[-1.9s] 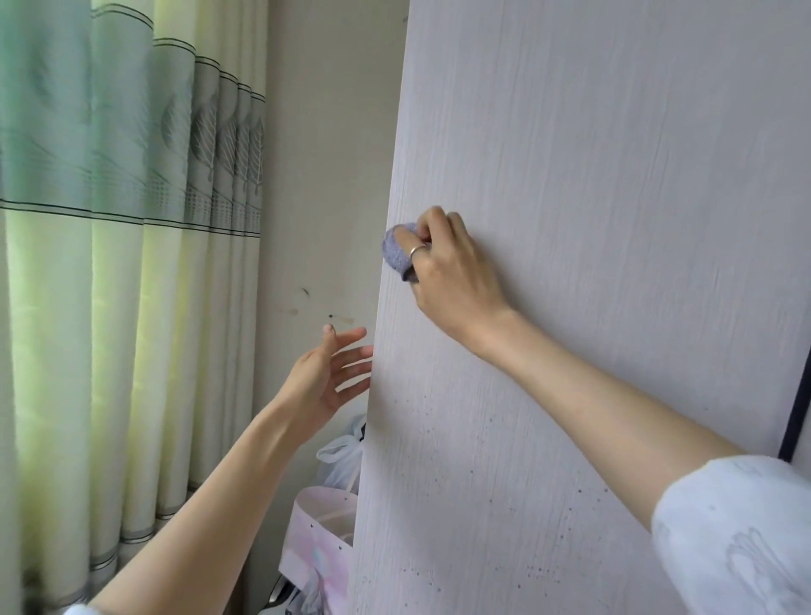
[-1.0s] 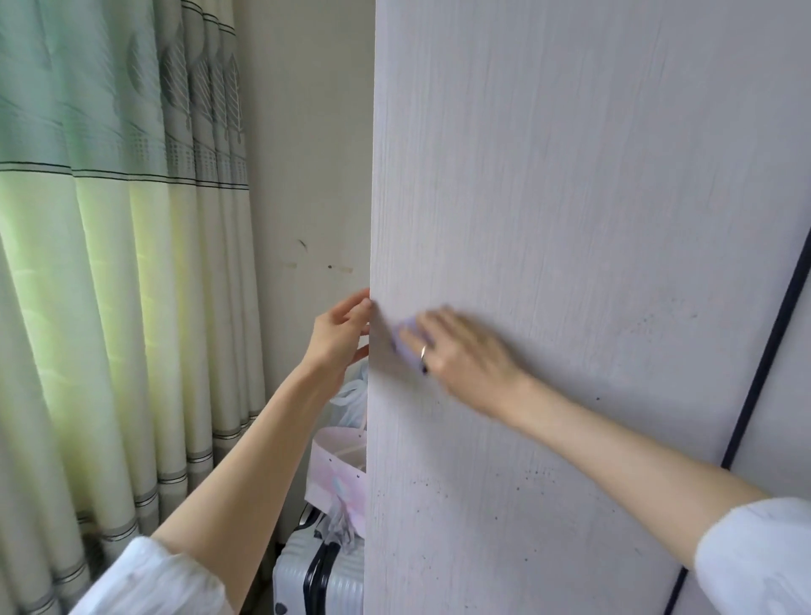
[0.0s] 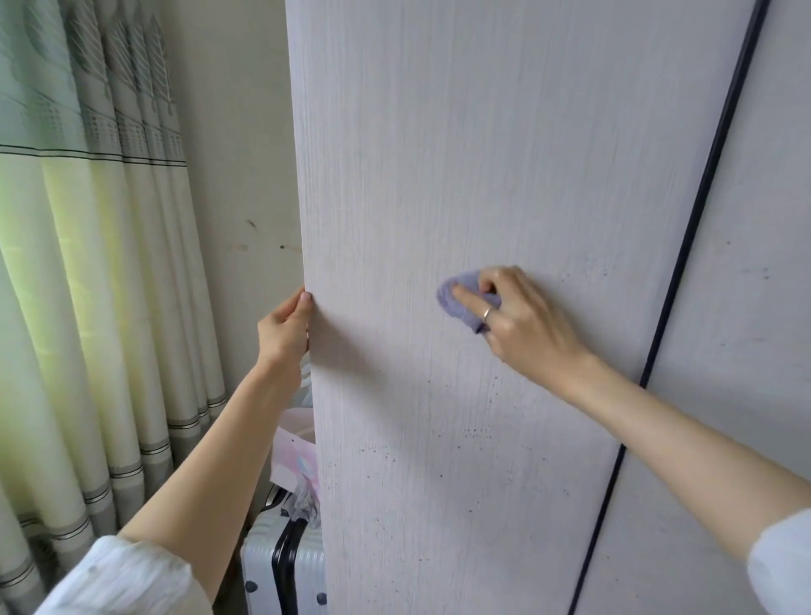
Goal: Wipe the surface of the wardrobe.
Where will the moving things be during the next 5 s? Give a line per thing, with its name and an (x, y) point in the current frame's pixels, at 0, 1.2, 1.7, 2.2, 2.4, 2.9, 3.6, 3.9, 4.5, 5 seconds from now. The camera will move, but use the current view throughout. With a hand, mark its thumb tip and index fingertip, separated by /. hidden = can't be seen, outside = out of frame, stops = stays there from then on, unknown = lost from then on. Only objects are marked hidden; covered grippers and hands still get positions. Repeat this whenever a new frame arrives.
small purple cleaning cloth: (466, 297) (623, 170) (566, 348) (562, 464) (593, 367) (563, 440) (551, 344) (483, 447) (461, 391) (422, 415)
left hand: (306, 293)/(310, 284) (307, 303)/(301, 295) (307, 306)/(302, 295) (308, 336)/(305, 326) (309, 358)/(308, 347) (309, 373)/(307, 361) (308, 378)/(307, 361) (309, 378)/(310, 362) stops
right hand: (490, 305)/(461, 281) (641, 189)/(636, 163) (583, 355)/(563, 348) (589, 472)/(563, 461) (606, 381)/(594, 356) (582, 446)/(549, 427) (548, 360)/(545, 322) (502, 445)/(471, 427) (475, 402)/(455, 372) (441, 414)/(415, 399)

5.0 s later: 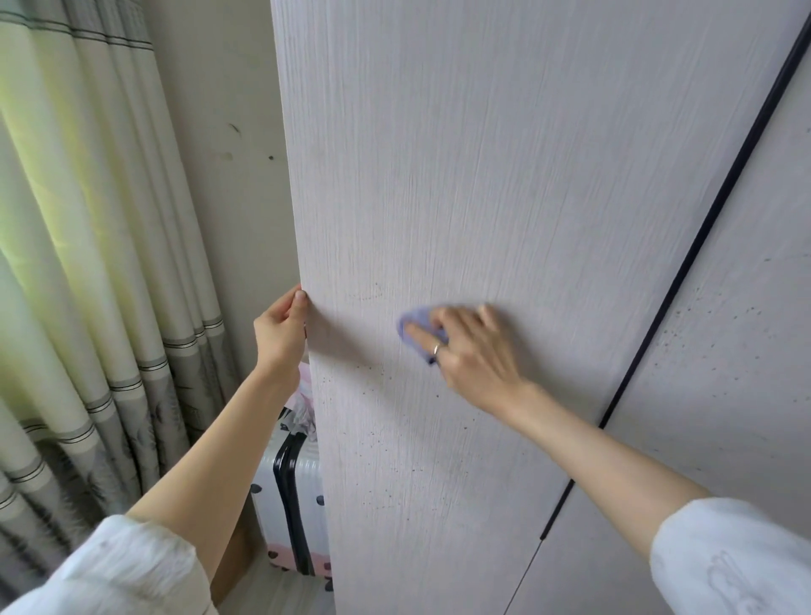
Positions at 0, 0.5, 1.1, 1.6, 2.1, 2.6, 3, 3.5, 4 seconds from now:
small purple cleaning cloth: (421, 331) (388, 303) (345, 249) (317, 276) (319, 396) (312, 207) (308, 363) (347, 409) (380, 447)
left hand: (299, 294)/(305, 278) (300, 296)/(304, 282) (303, 302)/(313, 288) (281, 310)/(310, 306) (272, 326)/(313, 337) (265, 322)/(314, 334) (271, 345)/(315, 357) (300, 382)/(322, 381) (316, 399)/(319, 378)
right hand: (442, 331)/(415, 315) (410, 313)/(386, 282) (367, 261)/(346, 233) (337, 280)/(316, 255) (333, 390)/(313, 379) (334, 230)/(312, 190) (320, 352)/(307, 346) (357, 411)/(348, 409) (394, 440)/(379, 438)

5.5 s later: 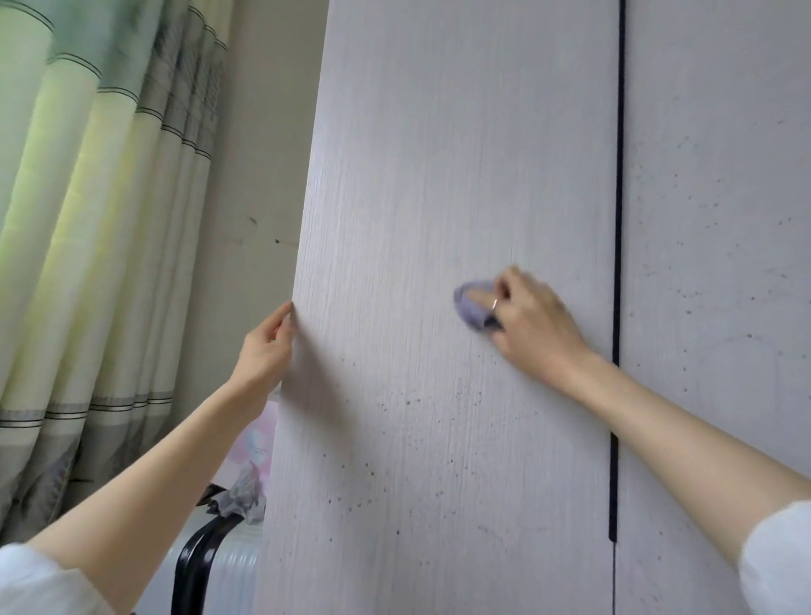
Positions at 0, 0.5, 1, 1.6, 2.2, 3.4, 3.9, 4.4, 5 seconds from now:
small purple cleaning cloth: (478, 306) (537, 281) (570, 273) (500, 411) (431, 464) (411, 341) (376, 311) (337, 317) (307, 313)
left hand: (288, 315)/(299, 298) (294, 323)/(296, 301) (291, 329)/(291, 306) (286, 371)/(288, 347) (282, 394)/(285, 370) (279, 405)/(287, 379) (279, 406)/(287, 377) (281, 409)/(291, 380) (279, 412)/(298, 405)
right hand: (496, 312)/(482, 300) (565, 302)/(537, 278) (589, 294)/(577, 272) (508, 420)/(488, 393) (449, 459)/(422, 438) (422, 367)/(416, 329) (385, 339)/(383, 304) (349, 343)/(346, 308) (334, 345)/(315, 315)

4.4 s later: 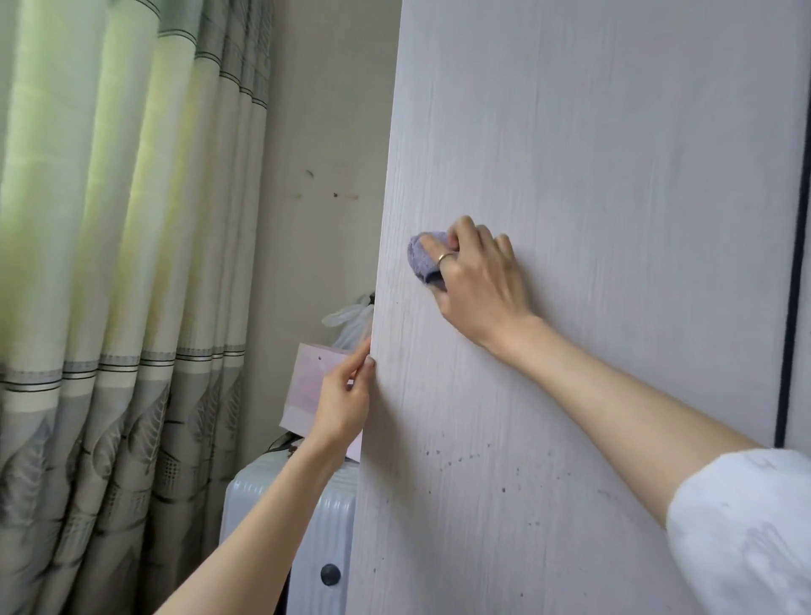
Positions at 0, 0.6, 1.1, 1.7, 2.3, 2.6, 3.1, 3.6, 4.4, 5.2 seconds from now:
small purple cleaning cloth: (430, 257) (396, 253) (386, 483) (466, 398) (568, 390) (559, 566) outside (673, 597) outside outside
left hand: (372, 356)/(382, 325) (370, 360)/(387, 353) (350, 391)/(375, 397) (365, 427)/(374, 401) (360, 439)/(364, 416) (360, 440)/(361, 419) (359, 444)/(360, 424) (358, 445)/(354, 428) (347, 498)/(354, 480) (348, 528)/(346, 510)
right hand: (443, 286)/(441, 247) (425, 290)/(405, 255) (410, 467)/(398, 477) (493, 417)/(465, 383) (593, 414)/(568, 377) (587, 571)/(569, 553) outside outside/(687, 589) outside outside

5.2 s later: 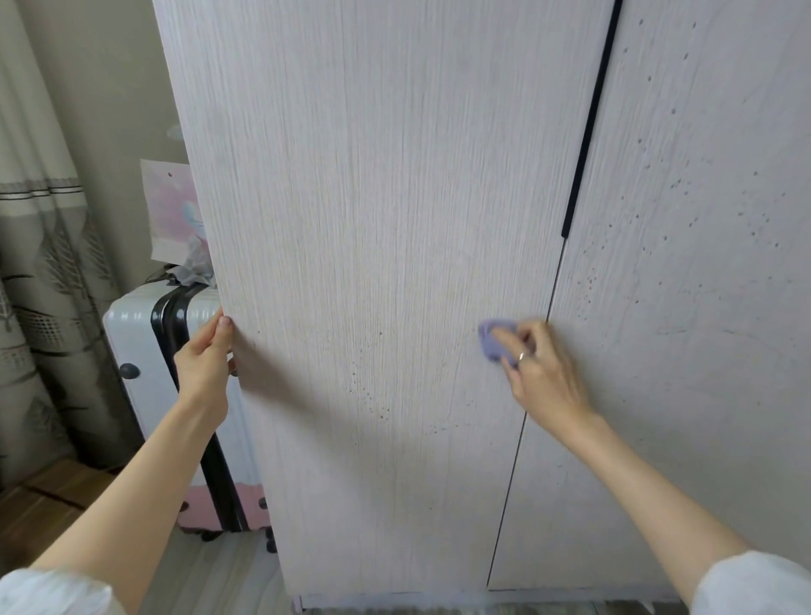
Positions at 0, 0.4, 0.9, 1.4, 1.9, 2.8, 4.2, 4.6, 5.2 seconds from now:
small purple cleaning cloth: (502, 341) (461, 436) (434, 436) (400, 427) (362, 400) (331, 273) (229, 320) (254, 349) (278, 444)
left hand: (223, 318)/(223, 307) (224, 326)/(223, 315) (224, 328)/(224, 315) (225, 329)/(221, 319) (228, 331)/(227, 318) (230, 334)/(231, 321) (231, 359)/(246, 350) (214, 361)/(248, 362) (216, 392)/(250, 389)
right hand: (507, 365)/(494, 332) (458, 443)/(454, 434) (442, 436)/(422, 426) (409, 419)/(391, 416) (363, 393)/(354, 390) (333, 290)/(329, 268) (247, 321)/(223, 296) (271, 348)/(253, 333) (288, 448)/(275, 439)

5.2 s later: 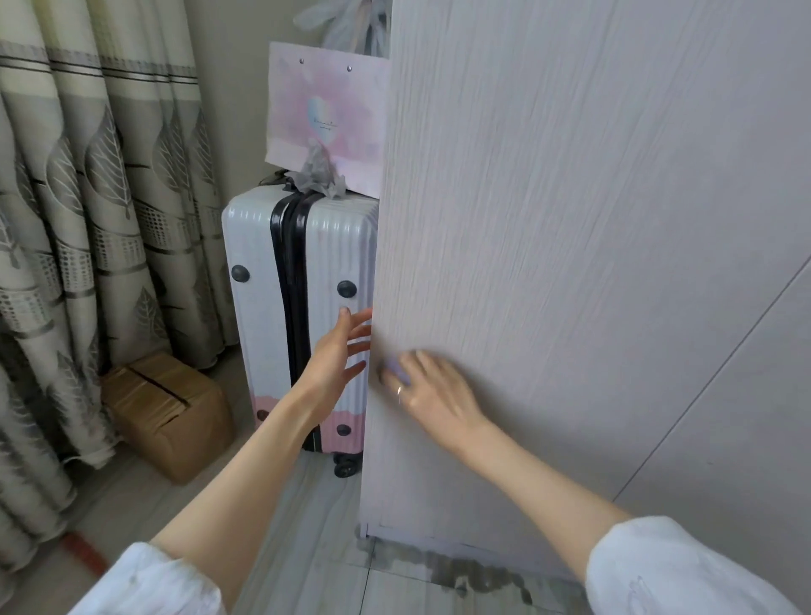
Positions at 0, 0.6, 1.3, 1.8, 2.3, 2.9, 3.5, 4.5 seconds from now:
small purple cleaning cloth: (395, 374) (410, 410) (486, 373) (545, 365) (600, 368) (653, 399) (576, 493) (546, 460)
left hand: (345, 305)/(377, 309) (351, 383)/(367, 365) (363, 391)/(362, 366) (369, 401)/(361, 375) (387, 403)/(362, 377) (385, 407)/(364, 379) (381, 424)/(362, 399) (379, 431)/(364, 407)
right hand: (404, 380)/(393, 368) (423, 410)/(408, 401) (496, 389)/(475, 357) (561, 381)/(542, 346) (615, 389)/(603, 358) (655, 415)/(651, 390) (597, 503)/(573, 481) (550, 474)/(538, 448)

